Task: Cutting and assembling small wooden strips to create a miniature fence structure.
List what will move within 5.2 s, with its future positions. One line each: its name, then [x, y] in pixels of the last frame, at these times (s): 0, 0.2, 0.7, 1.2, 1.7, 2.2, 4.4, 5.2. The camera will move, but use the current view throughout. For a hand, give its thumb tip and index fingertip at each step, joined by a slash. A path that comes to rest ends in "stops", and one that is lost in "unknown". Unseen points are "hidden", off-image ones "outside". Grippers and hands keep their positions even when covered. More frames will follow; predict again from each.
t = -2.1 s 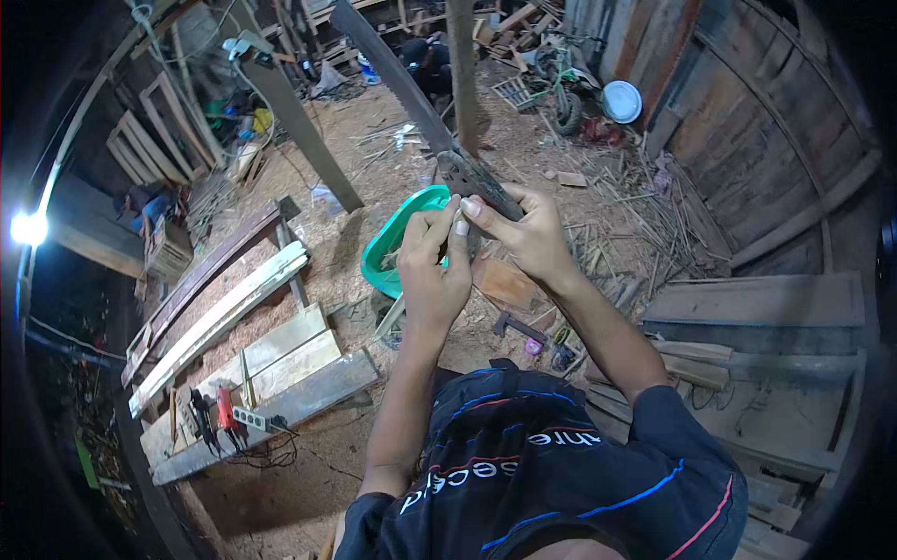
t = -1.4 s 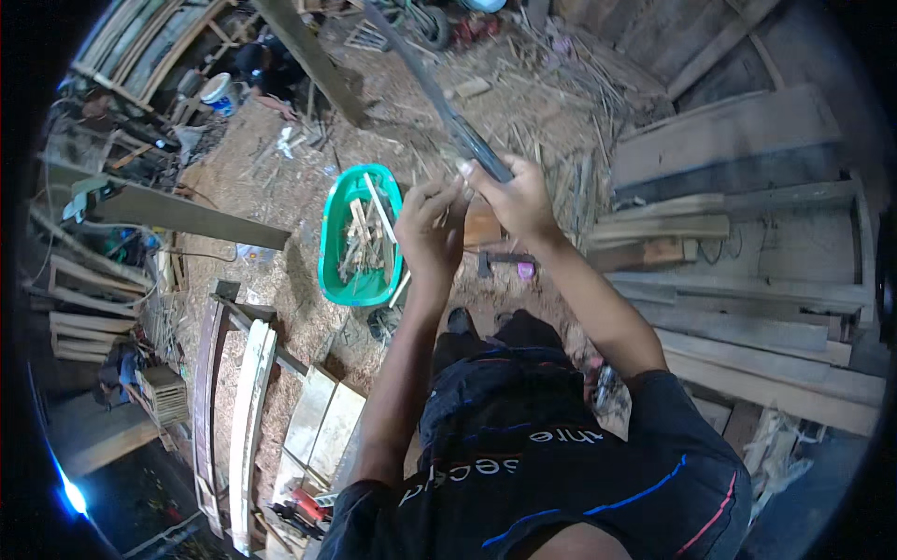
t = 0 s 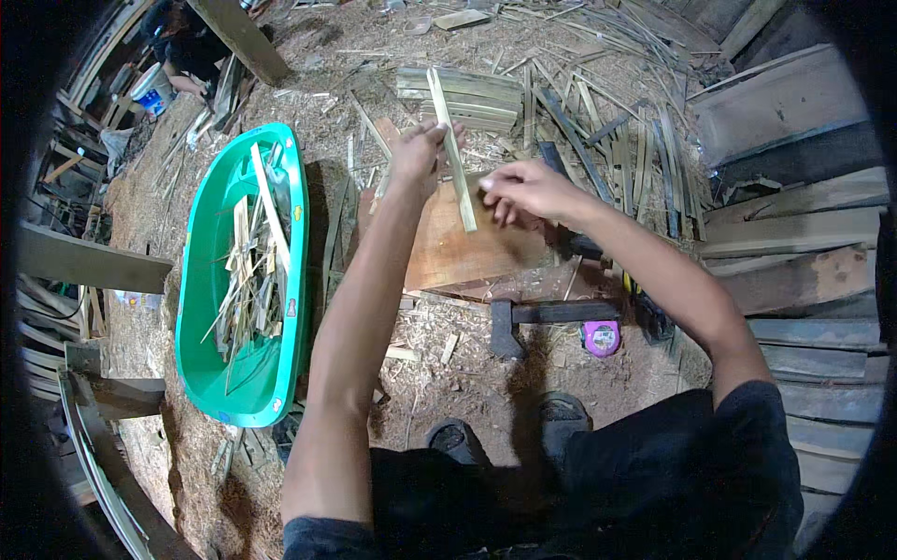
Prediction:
pale pointed bamboo strip: [453, 150] [444, 137] [467, 125] [459, 199] [448, 202] [451, 204] stops
left hand: [443, 127]/[449, 122] [430, 109]/[438, 105] [417, 199]/[402, 211] [401, 233]/[417, 229] [400, 222]/[415, 218] stops
right hand: [487, 183]/[488, 190] [457, 190]/[456, 199] [476, 182]/[478, 180] [460, 272]/[467, 266] [466, 268]/[467, 260] [465, 271]/[464, 263] stops

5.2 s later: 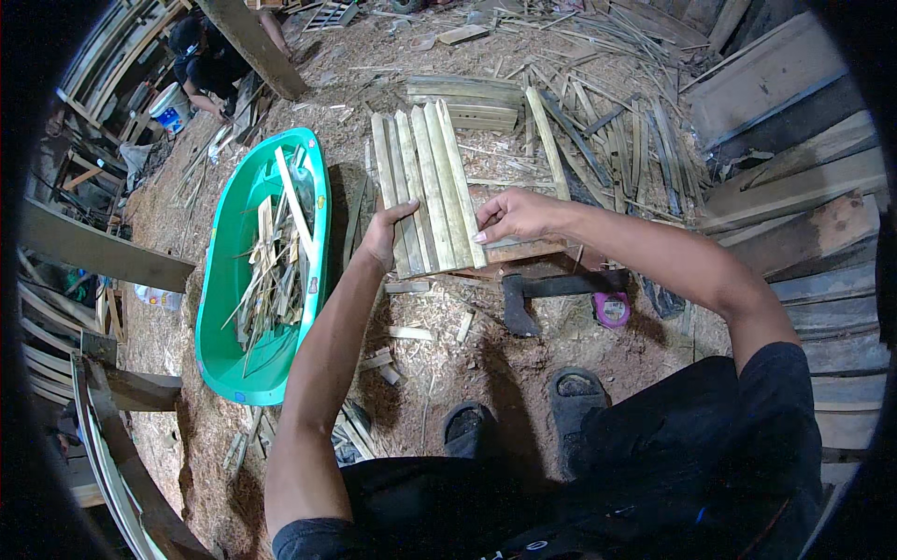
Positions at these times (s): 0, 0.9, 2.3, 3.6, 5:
hand saw with dark handle: [577, 188] [577, 188] [577, 188] [77, 360] outside
pale pointed bamboo strip: [461, 182] [460, 183] [480, 180] hidden outside
left hand: [415, 199]/[430, 202] [414, 199]/[427, 199] [540, 170]/[544, 147] [129, 499]/[90, 453] outside/[175, 549]
right hand: [476, 242]/[476, 238] [476, 241]/[475, 238] [567, 161]/[560, 155] [135, 466]/outside outside

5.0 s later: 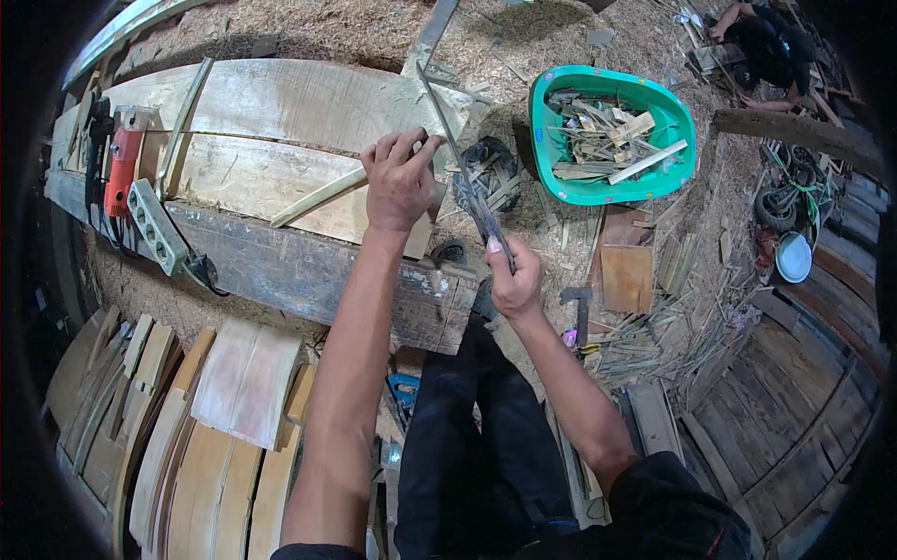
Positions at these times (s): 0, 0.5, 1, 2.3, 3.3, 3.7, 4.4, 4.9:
hand saw with dark handle: [467, 179] [469, 189] [471, 193] [471, 196] [471, 197] [469, 193] [473, 199] [464, 168]
right hand: [492, 242]/[494, 262] [492, 249]/[494, 269] [492, 253]/[495, 274] [492, 257]/[493, 277] [494, 259]/[497, 283] [493, 256]/[493, 279] [493, 265]/[493, 287] [487, 243]/[489, 265]

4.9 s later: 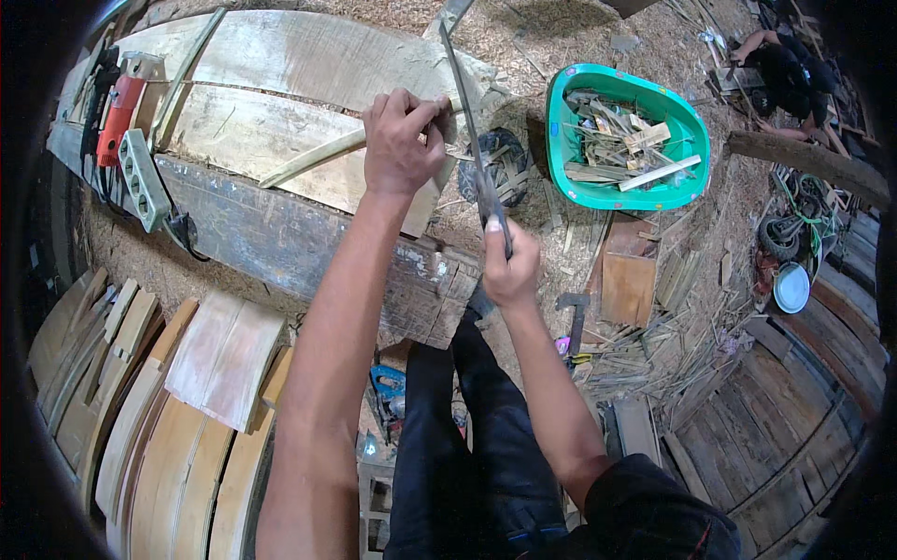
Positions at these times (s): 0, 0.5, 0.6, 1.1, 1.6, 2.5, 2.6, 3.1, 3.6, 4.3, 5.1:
hand saw with dark handle: [475, 144] [485, 182] [478, 154] [479, 160] [484, 172] [473, 150] [475, 155] [479, 164] [476, 153] [476, 165] [486, 183]
left hand: [426, 125]/[445, 103] [432, 127]/[444, 110] [431, 127]/[444, 110] [432, 126]/[447, 108] [433, 125]/[447, 109] [422, 62]/[396, 36] [416, 62]/[390, 36] stops
right hand: [492, 229]/[491, 254] [498, 257]/[497, 279] [498, 240]/[498, 265] [496, 236]/[496, 264] [502, 250]/[498, 275] [491, 234]/[492, 262] [494, 242]/[493, 268] [498, 244]/[498, 272] [494, 239]/[493, 266] [492, 246]/[493, 272] [497, 257]/[498, 279]

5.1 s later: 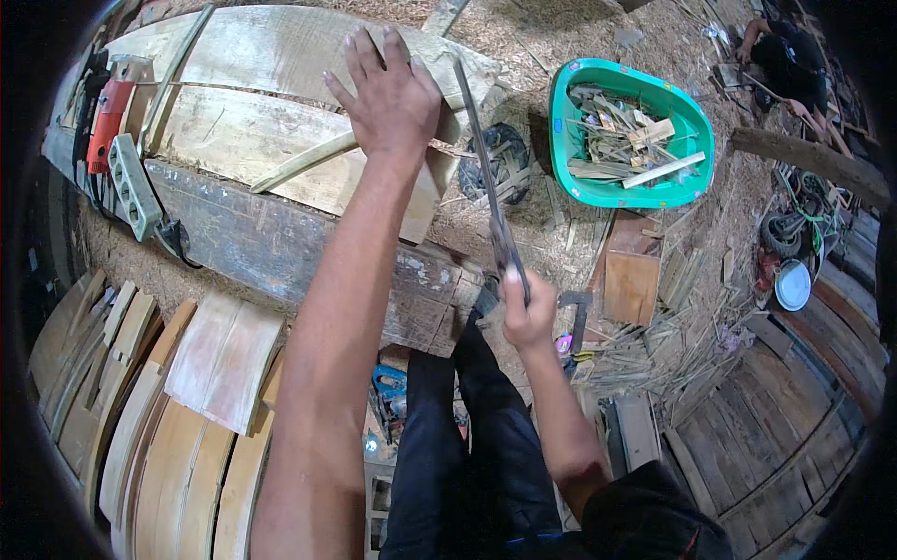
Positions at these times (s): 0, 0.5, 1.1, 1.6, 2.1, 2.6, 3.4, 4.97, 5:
hand saw with dark handle: [489, 182] [477, 139] [481, 142] [484, 173] [481, 151] [485, 165] [493, 185] [492, 183] [496, 191]
right hand: [502, 261]/[502, 283] [498, 233]/[496, 259] [502, 238]/[500, 264] [502, 257]/[502, 281] [504, 243]/[504, 270] [505, 249]/[507, 274] [512, 262]/[512, 288] [517, 271]/[518, 296] [517, 263]/[518, 289]

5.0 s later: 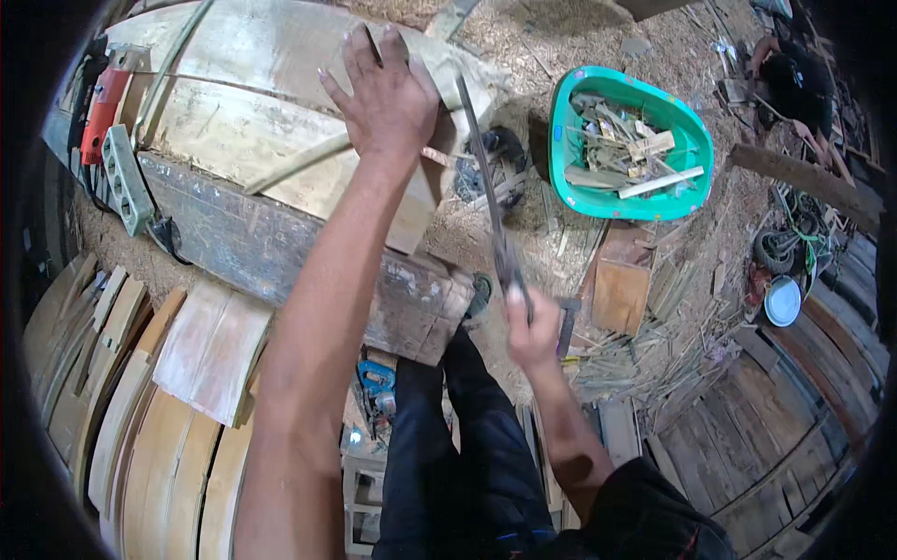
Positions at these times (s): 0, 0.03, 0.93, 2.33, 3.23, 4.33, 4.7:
hand saw with dark handle: [491, 196] [494, 204] [488, 151] [483, 151] [493, 150] [577, 139] [767, 212]
pale pointed bamboo strip: [345, 141] [347, 143] [346, 136] [351, 135] [354, 134] [345, 147] [398, 258]
left hand: [414, 60]/[391, 28] [415, 60]/[392, 28] [419, 56]/[394, 24] [407, 56]/[384, 20] [406, 54]/[385, 20] [432, 129]/[439, 112] [512, 227]/[517, 203]
right hand: [510, 286]/[509, 309] [510, 278]/[509, 303] [507, 234]/[505, 264] [506, 236]/[501, 267] [510, 252]/[512, 280] [528, 221]/[534, 235] [643, 337]/[654, 348]

